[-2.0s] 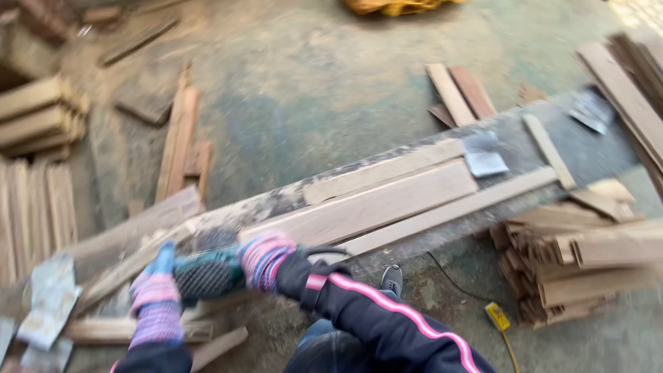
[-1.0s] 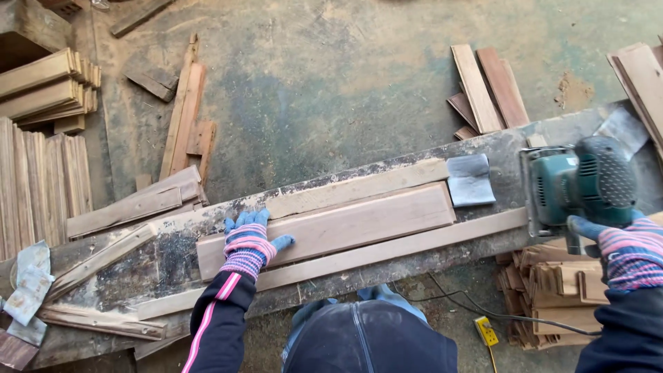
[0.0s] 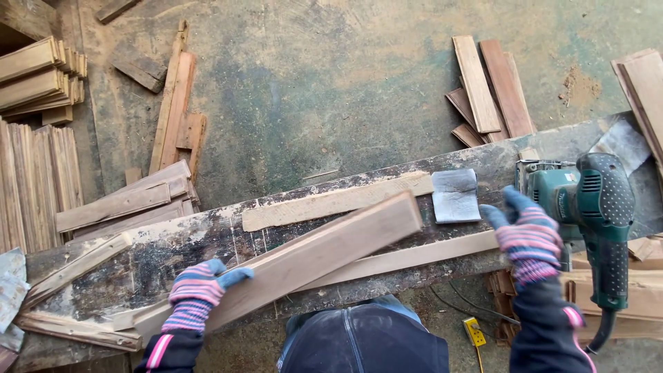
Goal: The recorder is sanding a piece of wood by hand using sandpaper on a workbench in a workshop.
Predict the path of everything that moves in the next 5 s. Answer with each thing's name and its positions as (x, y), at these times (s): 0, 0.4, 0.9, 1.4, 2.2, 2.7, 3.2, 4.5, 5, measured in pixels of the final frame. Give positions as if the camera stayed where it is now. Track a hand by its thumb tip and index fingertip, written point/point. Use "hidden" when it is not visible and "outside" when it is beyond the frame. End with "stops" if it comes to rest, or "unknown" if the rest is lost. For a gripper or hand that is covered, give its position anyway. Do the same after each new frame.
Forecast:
wide pale wooden plank: (285, 267) (266, 246) (245, 277) (245, 277) (233, 295) (241, 284) (233, 287) (241, 282) (240, 282)
folded blue-grey sandpaper: (455, 196) (467, 197) (403, 260) outside (340, 212) (280, 232) (309, 198) (284, 253) (292, 235)
left hand: (251, 274)/(224, 282) (227, 267)/(205, 279) (280, 313)/(273, 282) outside (199, 307)/(177, 292) (200, 296)/(176, 279) (192, 304)/(159, 289) (185, 303)/(162, 289) (186, 304)/(162, 290)
right hand: (482, 214)/(509, 195) (465, 194)/(492, 187) (403, 278)/(405, 252) outside/(286, 335) (320, 238)/(318, 224) (262, 266)/(250, 247) (282, 222)/(278, 207) (275, 280)/(253, 271) (275, 269)/(257, 254)

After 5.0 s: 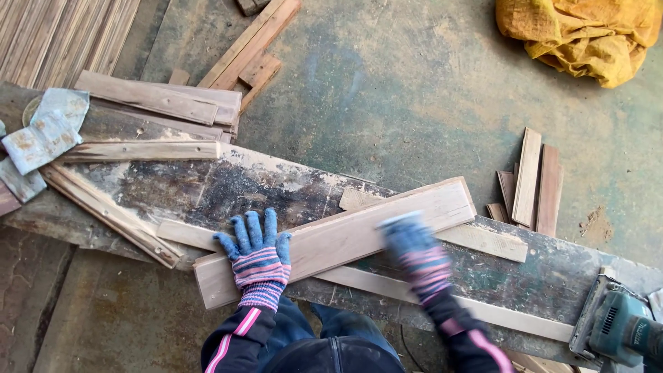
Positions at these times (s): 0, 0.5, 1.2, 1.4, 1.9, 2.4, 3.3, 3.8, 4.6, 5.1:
folded blue-grey sandpaper: (401, 225) (408, 209) (407, 209) (344, 249) (348, 245) (359, 243) (324, 257) (325, 257) (406, 233) (402, 234)
right hand: (399, 250)/(390, 229) (413, 234)/(395, 206) (393, 232)/(395, 213) (348, 273)/(333, 257) (360, 268)/(338, 255) (368, 268)/(348, 255) (336, 280)/(321, 267) (339, 281)/(320, 268) (403, 249)/(387, 237) (397, 251)/(387, 239)

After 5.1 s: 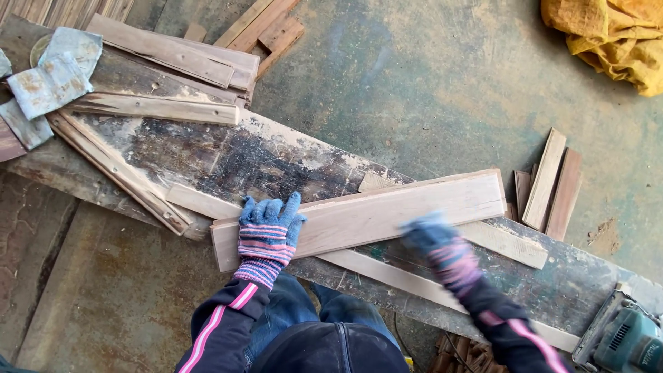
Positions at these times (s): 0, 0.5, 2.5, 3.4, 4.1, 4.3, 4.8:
folded blue-grey sandpaper: (423, 225) (439, 230) (350, 233) (400, 193) (379, 191) (477, 188) (422, 188)
right hand: (415, 242)/(406, 229) (423, 248)/(412, 236) (363, 248)/(363, 226) (391, 209)/(385, 194) (390, 207)/(383, 190) (451, 194)/(445, 186) (406, 199)/(398, 188)

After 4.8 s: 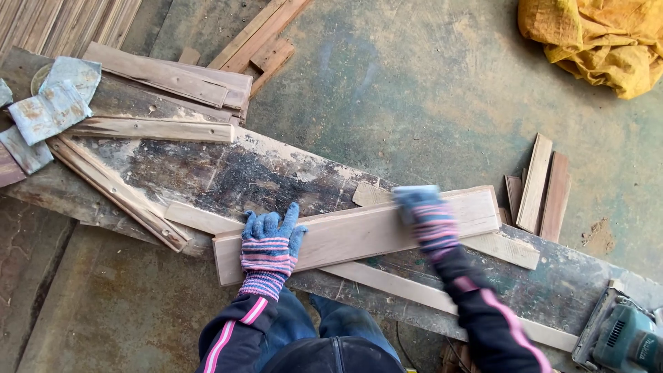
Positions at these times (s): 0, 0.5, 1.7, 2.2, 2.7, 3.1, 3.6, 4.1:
folded blue-grey sandpaper: (416, 197) (396, 198) (423, 196) (357, 202) (331, 212) (474, 185) (427, 195) (331, 212)
right hand: (401, 207)/(393, 197) (395, 212)/(383, 198) (406, 210)/(398, 196) (358, 222)/(351, 205) (329, 233)/(328, 212) (456, 200)/(450, 188) (416, 208)/(409, 196) (334, 234)/(326, 216)

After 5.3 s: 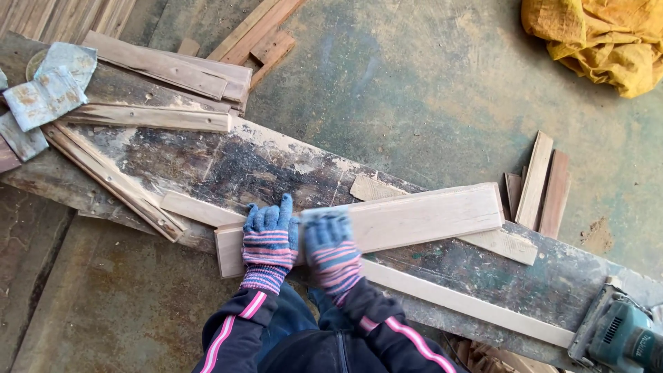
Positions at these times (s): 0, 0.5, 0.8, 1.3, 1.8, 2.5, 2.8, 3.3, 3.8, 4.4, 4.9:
folded blue-grey sandpaper: (324, 219) (330, 213) (468, 198) (436, 214) (420, 212) (487, 190) (367, 214) (384, 212) (357, 228) (390, 228) (432, 224)
right hand: (326, 243)/(321, 220) (340, 240)/(333, 214) (446, 219)/(442, 196) (414, 234)/(410, 220) (409, 232)/(403, 214) (462, 197)/(467, 181) (366, 238)/(362, 216) (388, 234)/(387, 213) (372, 247)/(366, 225) (386, 256)/(373, 238) (426, 247)/(415, 232)

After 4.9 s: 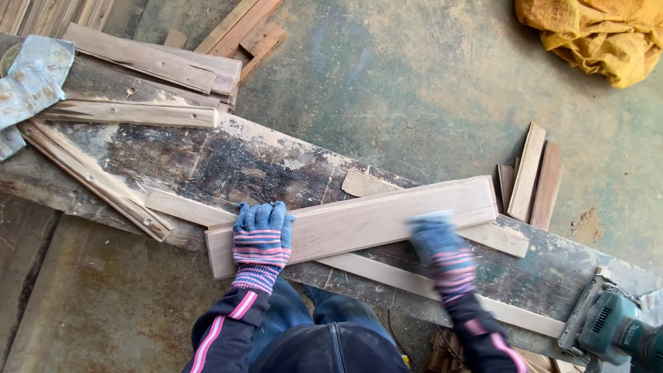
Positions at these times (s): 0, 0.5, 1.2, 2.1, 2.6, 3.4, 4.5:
wide pale wooden plank: (351, 226) (354, 225) (356, 223) (368, 216) (366, 214) (372, 222) (381, 226)
folded blue-grey sandpaper: (430, 223) (393, 218) (468, 197) (403, 224) (428, 222) (485, 219) (481, 228)
left hand: (292, 220)/(281, 204) (293, 221)/(282, 203) (295, 220)/(285, 204) (331, 250)/(334, 205) (311, 247)/(314, 204) (312, 255)/(315, 215) (327, 259)/(330, 216)
right hand: (423, 246)/(412, 230) (392, 241)/(383, 223) (454, 199)/(457, 186) (395, 227)/(400, 210) (421, 222)/(432, 217) (499, 240)/(497, 236) (487, 240)/(491, 240)

